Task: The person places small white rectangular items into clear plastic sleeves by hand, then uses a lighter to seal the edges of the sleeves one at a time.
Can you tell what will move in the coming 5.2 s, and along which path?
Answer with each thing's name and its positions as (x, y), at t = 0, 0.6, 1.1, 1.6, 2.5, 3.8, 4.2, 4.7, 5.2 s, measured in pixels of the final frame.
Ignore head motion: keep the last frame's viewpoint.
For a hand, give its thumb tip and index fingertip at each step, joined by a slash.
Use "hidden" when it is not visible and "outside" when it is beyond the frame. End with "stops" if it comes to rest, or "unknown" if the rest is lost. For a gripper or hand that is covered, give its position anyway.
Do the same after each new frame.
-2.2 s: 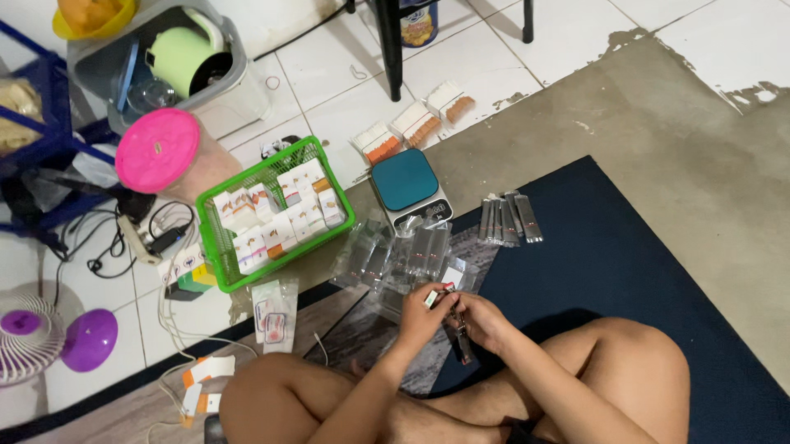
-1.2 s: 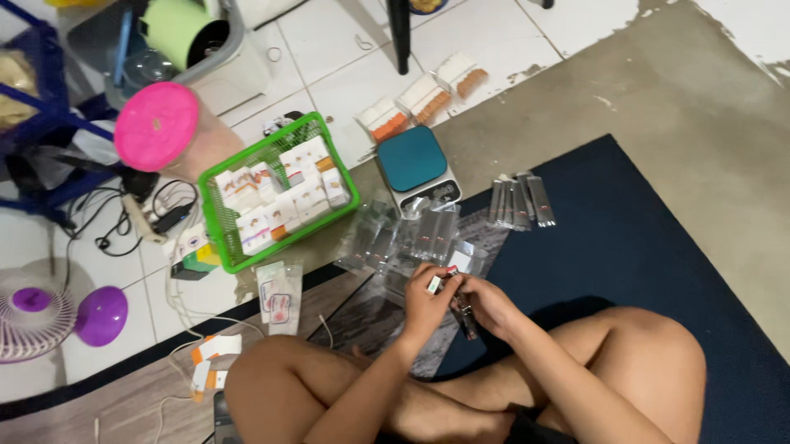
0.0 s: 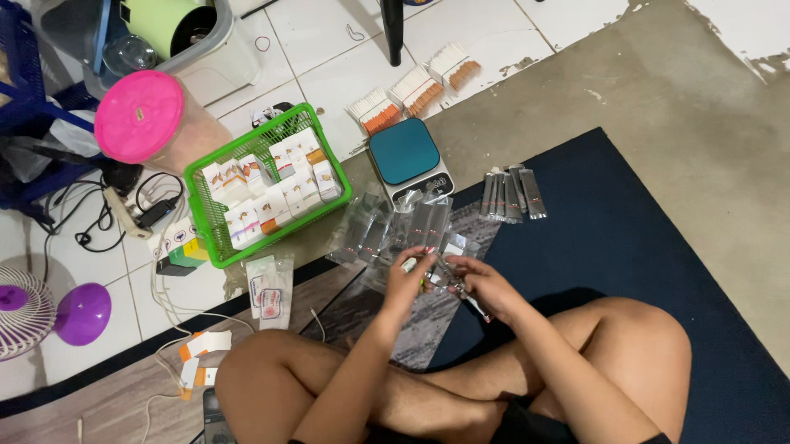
metal stapler with red tip: (464, 294) (471, 266) (473, 273) (477, 272) (519, 309) stops
small green and white staple box: (409, 264) (412, 271) (412, 266) (427, 264) (442, 266) (439, 274) (439, 269) stops
left hand: (434, 255)/(424, 249) (412, 250)/(415, 253) (410, 248)/(415, 248) (419, 252)/(422, 246) (447, 268)/(454, 254) (453, 276)/(442, 258) (454, 270)/(446, 249) (454, 277)/(450, 252) (454, 282)/(453, 256)
right hand: (463, 291)/(446, 259) (501, 270)/(489, 254) (500, 265)/(494, 251) (494, 265)/(491, 253) (454, 268)/(451, 258) (465, 260)/(465, 260) (475, 255)/(476, 252) (462, 262)/(461, 251) (455, 271)/(456, 257)

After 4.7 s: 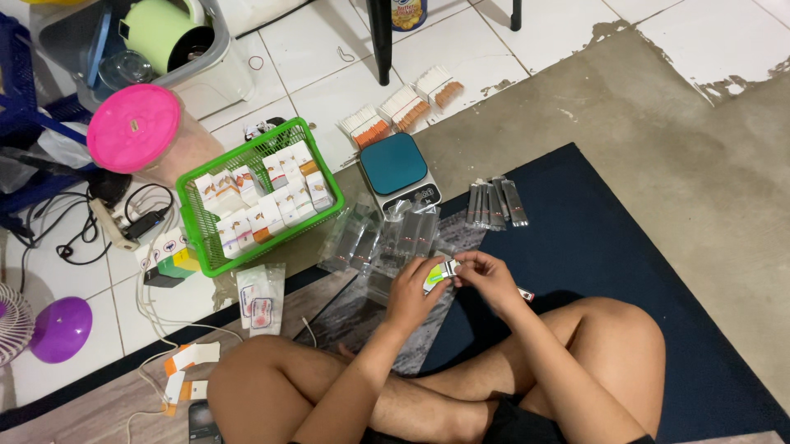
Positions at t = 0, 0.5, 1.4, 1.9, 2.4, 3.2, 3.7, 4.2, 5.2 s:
metal stapler with red tip: (525, 294) (525, 294) (525, 294) (492, 283) (471, 281) (456, 271) (487, 259) (480, 244) (474, 246)
small green and white staple box: (436, 276) (438, 277) (319, 286) stops
left hand: (447, 282)/(443, 258) (447, 287)/(446, 262) (383, 269)/(368, 250) (420, 280)/(416, 263) (420, 279)/(416, 264) (422, 277)/(418, 262) (447, 280)/(451, 244) (452, 285)/(458, 249) (454, 285)/(454, 247)
right hand: (454, 269)/(453, 258) (447, 278)/(448, 264) (487, 254)/(489, 246) (478, 272)/(476, 265) (480, 274)/(478, 272) (476, 283)/(473, 270) (464, 284)/(458, 260) (471, 279)/(467, 252) (475, 267)/(479, 265)

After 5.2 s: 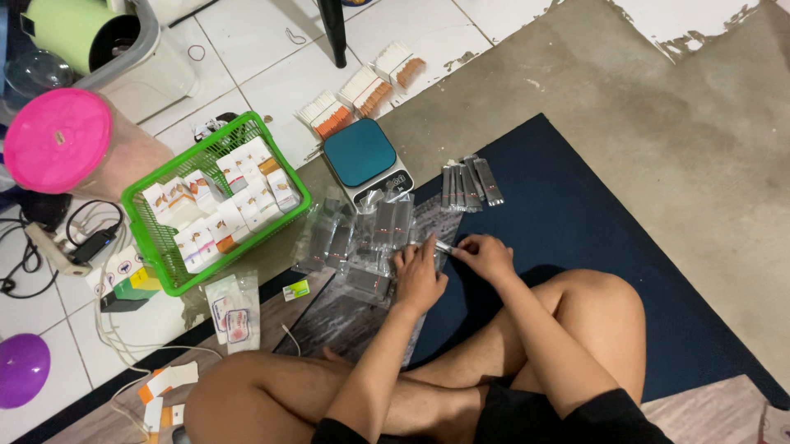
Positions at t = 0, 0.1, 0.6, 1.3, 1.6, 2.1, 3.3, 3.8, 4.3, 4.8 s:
metal stapler with red tip: (452, 250) (455, 251) (456, 253) (459, 268) (453, 299) (451, 274) (483, 263) (485, 268) (534, 285) (534, 285)
left hand: (436, 274)/(432, 236) (442, 277)/(439, 239) (443, 280)/(440, 240) (453, 277)/(445, 234) (450, 268)/(441, 255) (431, 261)/(422, 254) (426, 285)/(411, 269) (426, 289)/(414, 268) (424, 248)/(418, 251) (436, 265)/(425, 260)
right hand: (456, 253)/(459, 250) (457, 254)/(459, 249) (463, 256)/(464, 251) (461, 245)/(460, 245) (445, 265)/(445, 259) (430, 287)/(428, 238) (465, 264)/(469, 236) (467, 247)/(468, 227) (428, 268)/(425, 254) (437, 258)/(431, 256)

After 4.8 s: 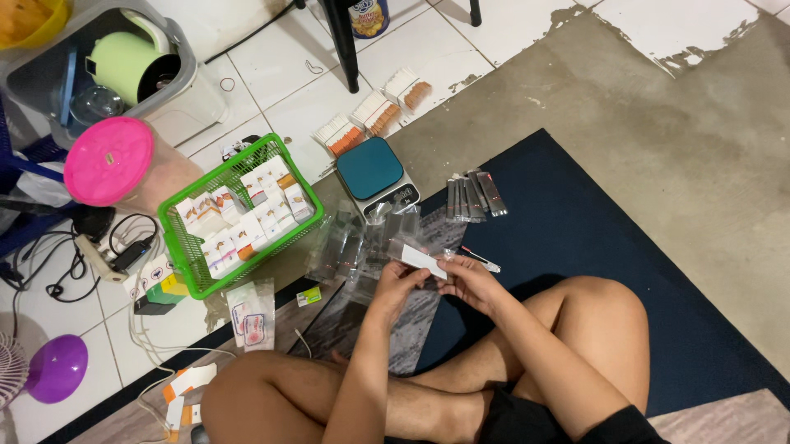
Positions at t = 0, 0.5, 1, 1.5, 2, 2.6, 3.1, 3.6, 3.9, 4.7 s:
clear plastic sleeve with white card: (422, 260) (431, 257) (433, 258) stops
left hand: (434, 268)/(425, 263) (408, 253)/(410, 249) (411, 255)/(410, 265) (416, 262)/(409, 265) (418, 259)/(418, 259) (446, 276)/(431, 249) (446, 279)/(432, 252) (447, 279)/(435, 252) (444, 280)/(431, 251) (415, 259)/(415, 260)
right hand: (438, 263)/(433, 261) (447, 254)/(446, 253) (445, 253)/(443, 251) (447, 253)/(447, 249) (449, 252)/(448, 251) (444, 257)/(443, 256) stops

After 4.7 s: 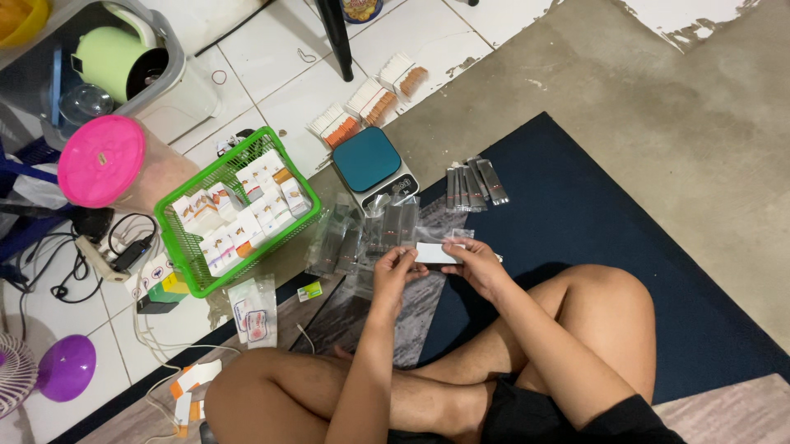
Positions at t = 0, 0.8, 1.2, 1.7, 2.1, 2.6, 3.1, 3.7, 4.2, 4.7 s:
clear plastic sleeve with white card: (437, 253) (428, 262) (423, 270) (424, 280) (423, 282) (417, 266) (403, 261) (390, 263) (395, 258) (397, 256)
left hand: (415, 251)/(415, 251) (421, 257)/(418, 254) (414, 263)/(414, 261) (410, 273)/(409, 267) (403, 279)/(406, 273) (408, 260)/(402, 257) (411, 255)/(409, 273) (402, 250)/(403, 263) (386, 244)/(392, 258) (374, 250)/(378, 254)
right hand: (444, 246)/(444, 241) (444, 247)/(438, 248) (432, 258)/(428, 253) (443, 271)/(429, 265) (446, 277)/(432, 271) (427, 270)/(425, 248) (414, 272)/(416, 273) (407, 276)/(405, 273) (410, 272)/(407, 268) (409, 271)/(406, 264)

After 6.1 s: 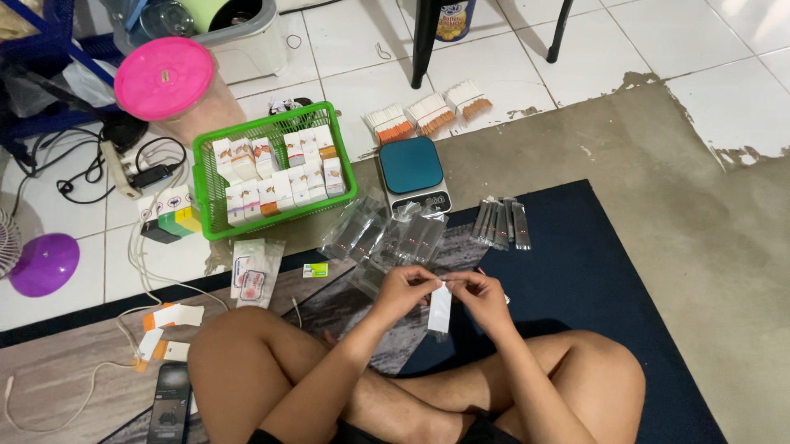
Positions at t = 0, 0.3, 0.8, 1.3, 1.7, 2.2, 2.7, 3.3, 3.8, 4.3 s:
metal stapler with red tip: (505, 297) (505, 297) (505, 297) (505, 297) (505, 297) (484, 283) (487, 266) (549, 285) (576, 289) (578, 290)
clear plastic sleeve with white card: (439, 310) (443, 309) (441, 300) (442, 295) (440, 295) (438, 292) (430, 281) (466, 303) (515, 304) (520, 304)
left hand: (439, 282)/(439, 278) (443, 279)/(445, 275) (426, 263)/(430, 260) (446, 279)/(443, 278) (445, 276)/(441, 275) (441, 275)/(436, 274) (432, 265)/(430, 265) (468, 286)/(463, 286) (527, 298)/(522, 300) (536, 298)/(531, 300)
right hand: (446, 284)/(444, 277) (453, 282)/(453, 275) (449, 281)/(457, 269) (451, 278)/(459, 267) (451, 278)/(458, 265) (482, 297)/(487, 279) (475, 275)/(499, 257) (561, 270)/(543, 276) (573, 268)/(559, 282) (578, 269)/(564, 279)

